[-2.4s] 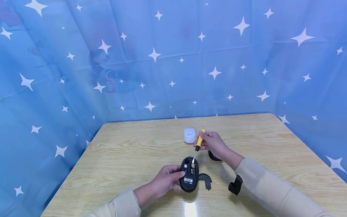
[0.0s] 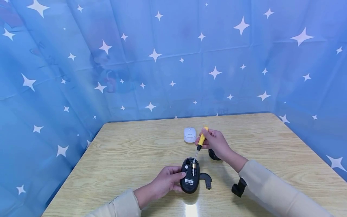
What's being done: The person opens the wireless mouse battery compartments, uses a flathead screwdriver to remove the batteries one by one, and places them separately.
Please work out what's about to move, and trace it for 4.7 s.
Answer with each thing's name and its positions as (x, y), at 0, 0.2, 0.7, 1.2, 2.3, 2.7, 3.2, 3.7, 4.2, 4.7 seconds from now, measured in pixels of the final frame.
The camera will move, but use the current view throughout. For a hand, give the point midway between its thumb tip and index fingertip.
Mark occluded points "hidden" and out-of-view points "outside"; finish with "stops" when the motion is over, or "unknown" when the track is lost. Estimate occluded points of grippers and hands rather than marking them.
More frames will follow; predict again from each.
yellow-handled flathead screwdriver: (200, 145) (200, 144) (200, 140) (211, 129) (240, 135) (241, 140) (239, 146) (238, 148) stops
black and gold battery: (194, 169) (193, 168) (193, 166) (191, 166) (189, 165) stops
right hand: (205, 133) (206, 133) (207, 128) (216, 117) (243, 124) (245, 129) (244, 136) (242, 139) (241, 140) (240, 141)

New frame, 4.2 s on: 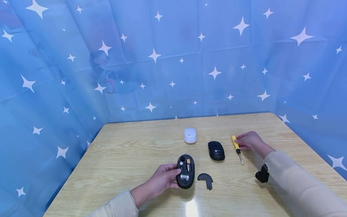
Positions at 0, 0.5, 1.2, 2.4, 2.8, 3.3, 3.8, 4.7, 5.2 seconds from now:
black and gold battery: (189, 165) (189, 165) (189, 164) (191, 166) (192, 168) (193, 170) (193, 169) (201, 159) (213, 161)
right hand: (241, 140) (241, 141) (240, 138) (202, 159) (198, 164) (197, 166) (197, 165) (206, 154) (214, 155)

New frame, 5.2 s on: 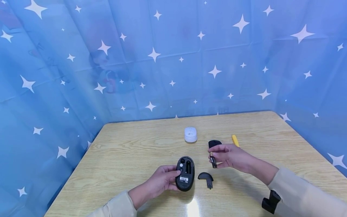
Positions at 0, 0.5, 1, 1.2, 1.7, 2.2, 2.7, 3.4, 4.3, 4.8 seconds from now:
black oval wireless mouse: (185, 174) (184, 173) (183, 173) (182, 173) (175, 167) (151, 150) (130, 145) (123, 147) stops
black and gold battery: (213, 160) (216, 169) (218, 175) (219, 177) stops
left hand: (186, 171) (186, 171) (185, 171) (184, 170) (177, 166) (151, 150) (130, 143) (122, 146) stops
right hand: (215, 154) (218, 163) (221, 172) (221, 173) stops

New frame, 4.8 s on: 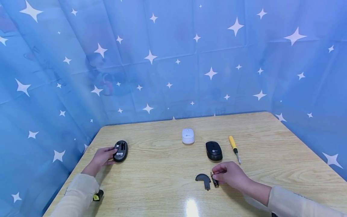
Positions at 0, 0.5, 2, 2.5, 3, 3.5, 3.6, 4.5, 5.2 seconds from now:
left hand: (119, 150) (117, 149) (158, 140) (187, 147) (205, 156) (212, 155) (213, 155) (217, 155) (217, 155)
right hand: (217, 176) (217, 175) (224, 148) stops

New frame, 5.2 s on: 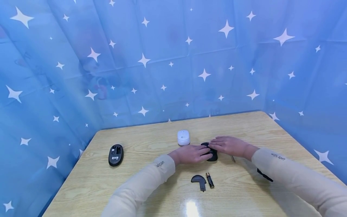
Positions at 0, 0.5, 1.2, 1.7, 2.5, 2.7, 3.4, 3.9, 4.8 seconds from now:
black wireless mouse with red sensor light: (210, 152) (209, 152) (200, 148) (192, 148) (184, 153) (183, 156) (180, 164) (180, 166) (180, 169)
black curved battery cover: hidden hidden hidden hidden (184, 144) (183, 145) (180, 153) (180, 155) (180, 156)
left hand: (212, 156) (208, 155) (201, 149) (192, 147) (182, 146) (182, 149) (182, 158) (181, 160) (182, 162)
right hand: (220, 147) (216, 147) (208, 147) (201, 148) (194, 150) (193, 152) (191, 160) (190, 162) (184, 156)

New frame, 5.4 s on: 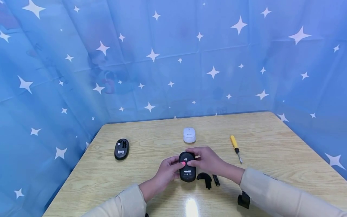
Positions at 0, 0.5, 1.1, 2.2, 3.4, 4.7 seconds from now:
black curved battery cover: (188, 155) (188, 156) (187, 154) (188, 148) (200, 146) (201, 155)
right hand: (191, 157) (191, 157) (190, 154) (194, 147) (206, 146) (208, 154)

